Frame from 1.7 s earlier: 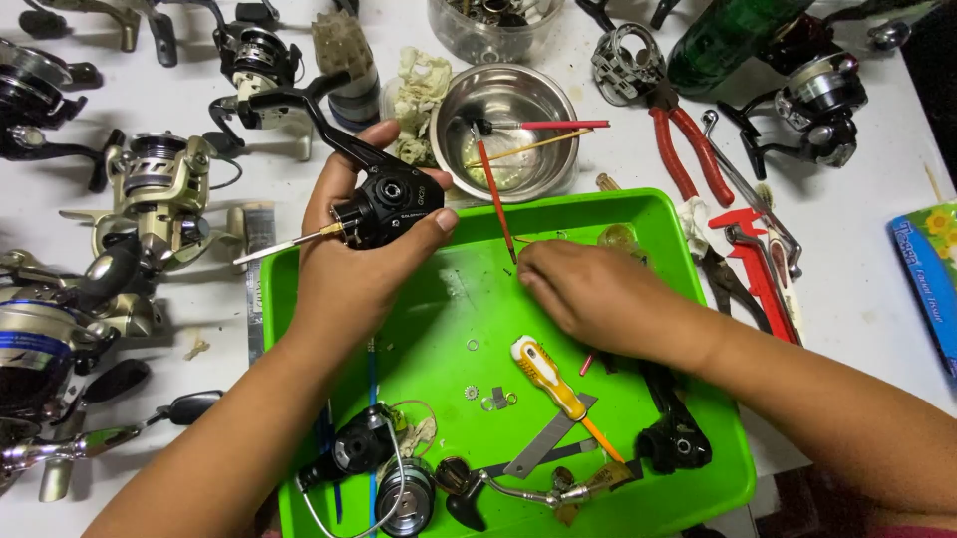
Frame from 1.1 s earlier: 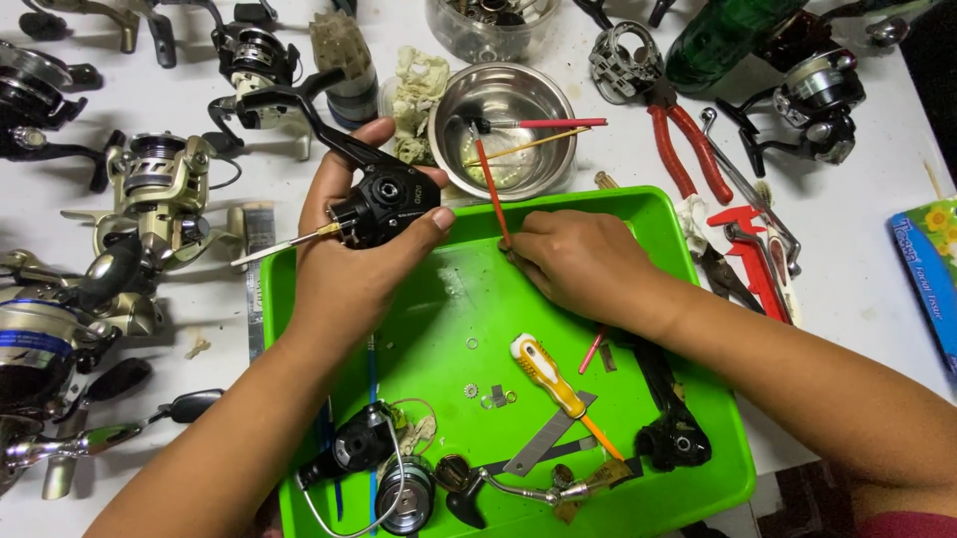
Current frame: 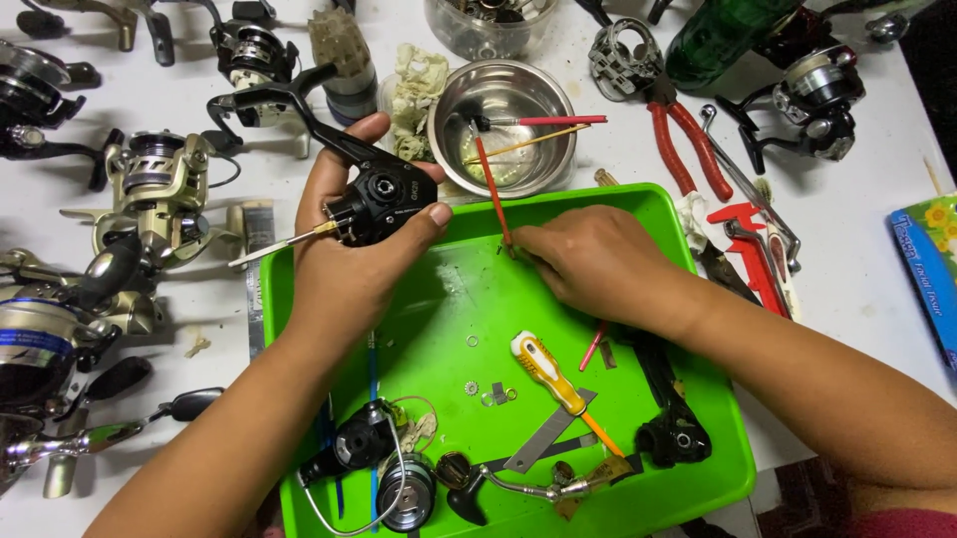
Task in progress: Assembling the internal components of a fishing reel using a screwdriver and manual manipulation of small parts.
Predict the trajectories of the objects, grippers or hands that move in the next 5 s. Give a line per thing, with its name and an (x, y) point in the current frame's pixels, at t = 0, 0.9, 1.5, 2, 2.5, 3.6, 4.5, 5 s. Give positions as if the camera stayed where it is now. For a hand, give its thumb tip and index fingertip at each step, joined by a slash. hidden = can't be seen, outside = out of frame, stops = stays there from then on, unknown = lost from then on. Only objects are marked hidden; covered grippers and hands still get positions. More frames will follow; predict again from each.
black fishing reel body: (381, 196) (381, 196) (398, 208) (424, 218) (377, 187) (371, 186) (406, 212) (412, 215)
tiny metal screw: hidden hidden hidden hidden hidden hidden (480, 210) (462, 222)
left hand: (441, 208)/(388, 125) (442, 209)/(390, 126) (458, 228)/(413, 134) (473, 246)/(436, 145) (439, 203)/(383, 117) (430, 201)/(372, 115) (461, 231)/(413, 135) (465, 232)/(416, 136)
right hand: (538, 255)/(518, 241) (504, 266)/(523, 256) (521, 192)/(522, 182) (496, 223)/(484, 212) (562, 276)/(549, 265) (466, 258)/(487, 254) (493, 208)/(486, 207) (471, 219)/(469, 221)

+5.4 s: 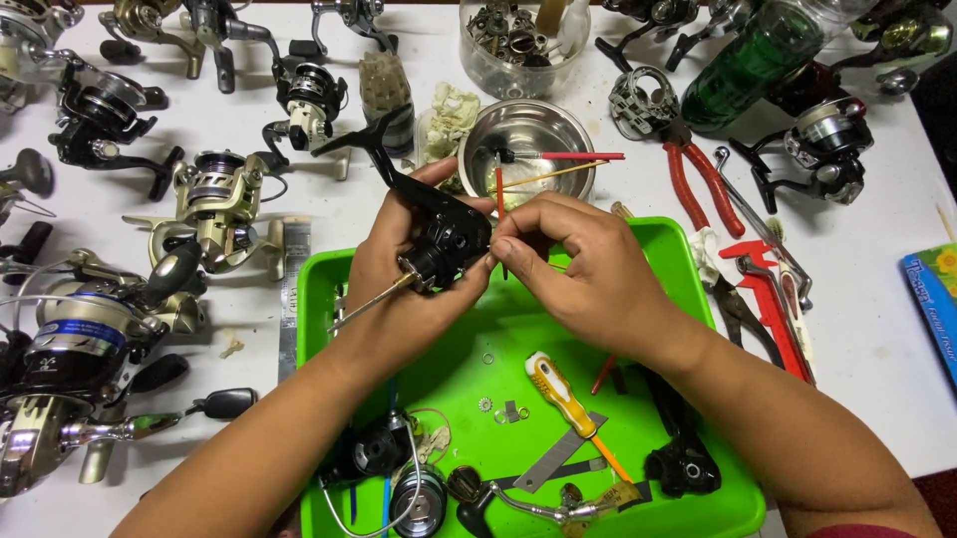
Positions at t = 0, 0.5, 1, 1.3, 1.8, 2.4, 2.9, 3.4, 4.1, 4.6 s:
black fishing reel body: (447, 239) (445, 239) (445, 240) (442, 242) (450, 246) (453, 245) (440, 228) (438, 226) (461, 246) (464, 249)
yellow and white screwdriver: (570, 407) (570, 407) (570, 407) (570, 407) (570, 407) (570, 407) (570, 407) (565, 394) (671, 143) (645, 160)
tiny metal screw: (490, 248) (490, 250) (488, 250) (485, 250) hidden hidden (483, 240) (482, 238) (503, 265) (505, 269)
left hand: (494, 256)/(455, 168) (489, 260)/(456, 168) (488, 265)/(456, 173) (487, 262)/(455, 174) (491, 261)/(458, 178) (488, 268)/(467, 175) (484, 251)/(456, 175) (490, 251)/(458, 174) (502, 280)/(498, 207) (506, 284)/(501, 211)
right hand: (499, 243)/(500, 247) (499, 246)/(497, 248) (495, 253)/(493, 252) (498, 253)/(499, 251) (496, 249)/(499, 249) (497, 249)/(517, 262) (546, 232)/(552, 240) (563, 403)/(533, 345) (698, 135)/(818, 5) (661, 160)/(770, 29)

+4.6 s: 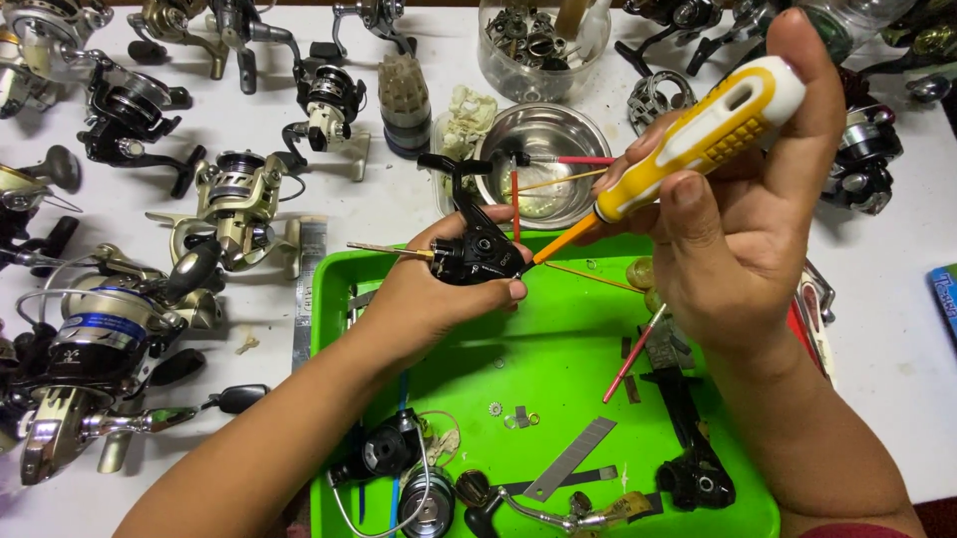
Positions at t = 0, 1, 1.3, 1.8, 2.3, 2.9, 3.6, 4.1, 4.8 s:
yellow and white screwdriver: (665, 167) (670, 192) (676, 199) (674, 206) (664, 196) (646, 199) (657, 192) (667, 219) (654, 198)
right hand: (682, 168)/(799, 36) (694, 213)/(828, 62) (696, 227)/(832, 67) (692, 244)/(835, 84) (670, 223)/(747, 90) (648, 221)/(729, 95) (697, 204)/(740, 81) (685, 242)/(730, 147) (695, 216)/(727, 96)

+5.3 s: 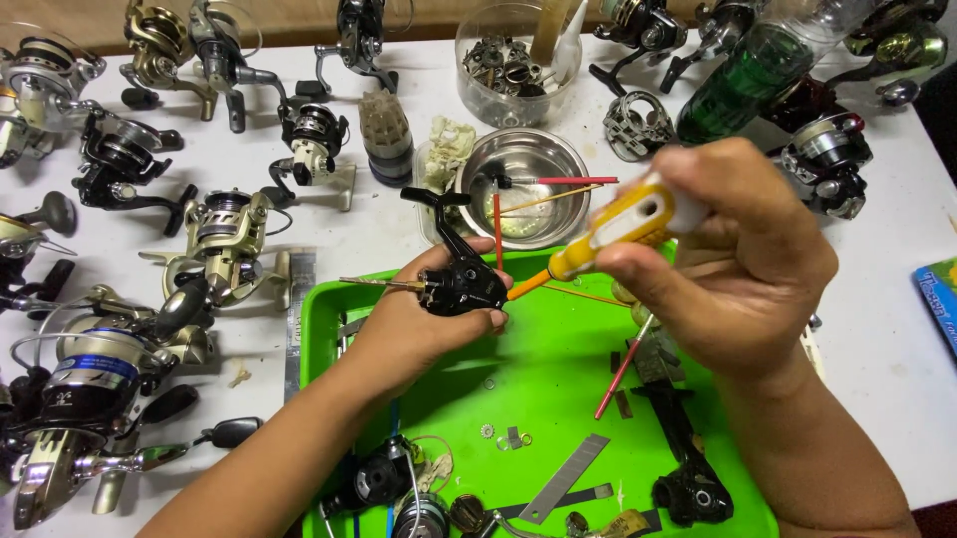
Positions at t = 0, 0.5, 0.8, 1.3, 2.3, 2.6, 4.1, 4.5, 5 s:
left hand: (500, 319)/(498, 248) (499, 318)/(494, 248) (500, 319)/(493, 249) (482, 298)/(483, 255) (480, 295)/(480, 252) (480, 296)/(481, 254) (480, 296)/(481, 256) (477, 294)/(479, 253) (476, 291)/(475, 251)
right hand: (614, 261)/(676, 168) (639, 268)/(648, 174) (614, 273)/(631, 190) (629, 253)/(645, 148) (596, 261)/(634, 180) (583, 267)/(643, 180) (603, 265)/(666, 161) (621, 245)/(659, 141) (611, 247)/(664, 129)

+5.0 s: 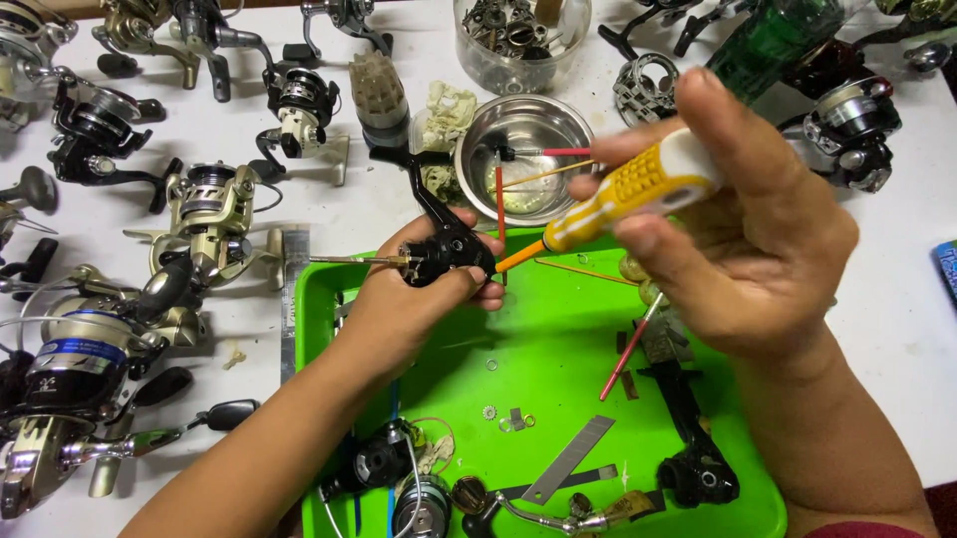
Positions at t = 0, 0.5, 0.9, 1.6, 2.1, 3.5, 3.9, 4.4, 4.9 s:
black fishing reel body: (450, 253) (453, 253) (455, 257) (473, 266) (476, 270) (471, 271) (466, 265) (461, 263) (456, 262)
yellow and white screwdriver: (603, 208) (611, 222) (616, 213) (697, 162) (649, 186) (623, 226) (625, 237) (611, 222) (616, 237)
left hand: (478, 270)/(477, 227) (480, 271)/(479, 228) (482, 274)/(481, 231) (503, 291)/(502, 226) (512, 302)/(509, 229) (512, 303)/(500, 232) (509, 291)/(490, 232) (504, 285)/(483, 230) (495, 282)/(473, 227)
right hand: (627, 223)/(696, 84) (602, 246)/(662, 168) (607, 228)/(679, 149) (739, 151)/(843, 38) (664, 181)/(752, 69) (633, 252)/(732, 147) (628, 272)/(737, 163) (678, 247)/(755, 88) (624, 270)/(722, 166)

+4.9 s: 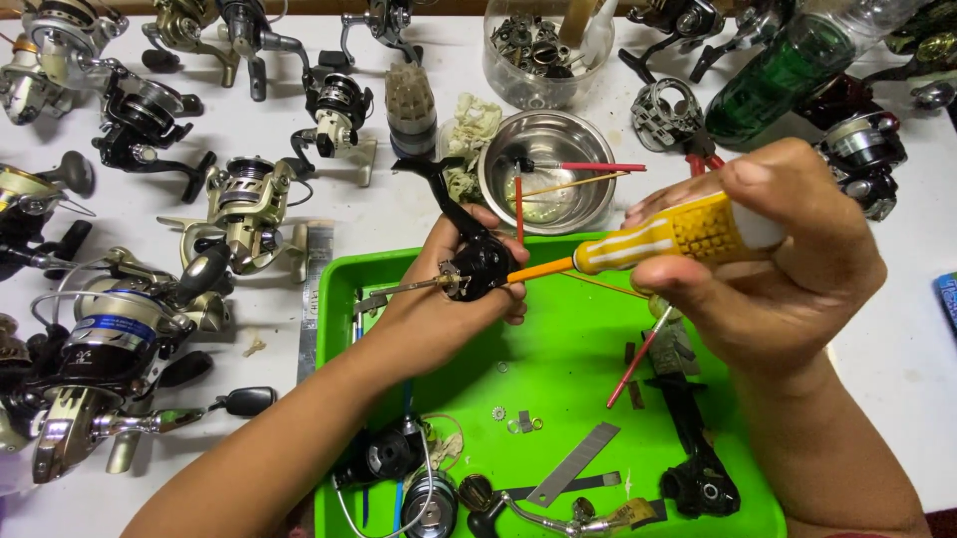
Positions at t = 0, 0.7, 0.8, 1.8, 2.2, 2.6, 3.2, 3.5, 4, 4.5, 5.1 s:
black fishing reel body: (478, 265) (476, 267) (477, 267) (473, 260) (462, 267) (440, 265) (430, 261) (435, 266) (430, 264) stops
yellow and white screwdriver: (641, 244) (636, 243) (634, 227) (819, 129) (773, 106) (654, 235) (595, 244) (580, 260) (571, 267) (566, 271) (551, 271)
left hand: (515, 285)/(496, 232) (513, 288)/(494, 239) (516, 290)/(497, 239) (485, 263)/(453, 185) (471, 253)/(491, 254) (430, 228)/(462, 251) (426, 231)/(453, 259) (430, 233)/(461, 264) (429, 235)/(454, 265) (426, 234)/(454, 264) (415, 233)/(450, 263)
right hand: (647, 275)/(744, 182) (637, 273)/(712, 168) (683, 250)/(731, 119) (947, 99)/(956, 60) (817, 144)/(766, 78) (640, 265)/(641, 207) (593, 256)/(570, 224) (587, 270)/(563, 250) (576, 276)/(553, 256) (568, 275)/(548, 258) (563, 279)/(545, 268)

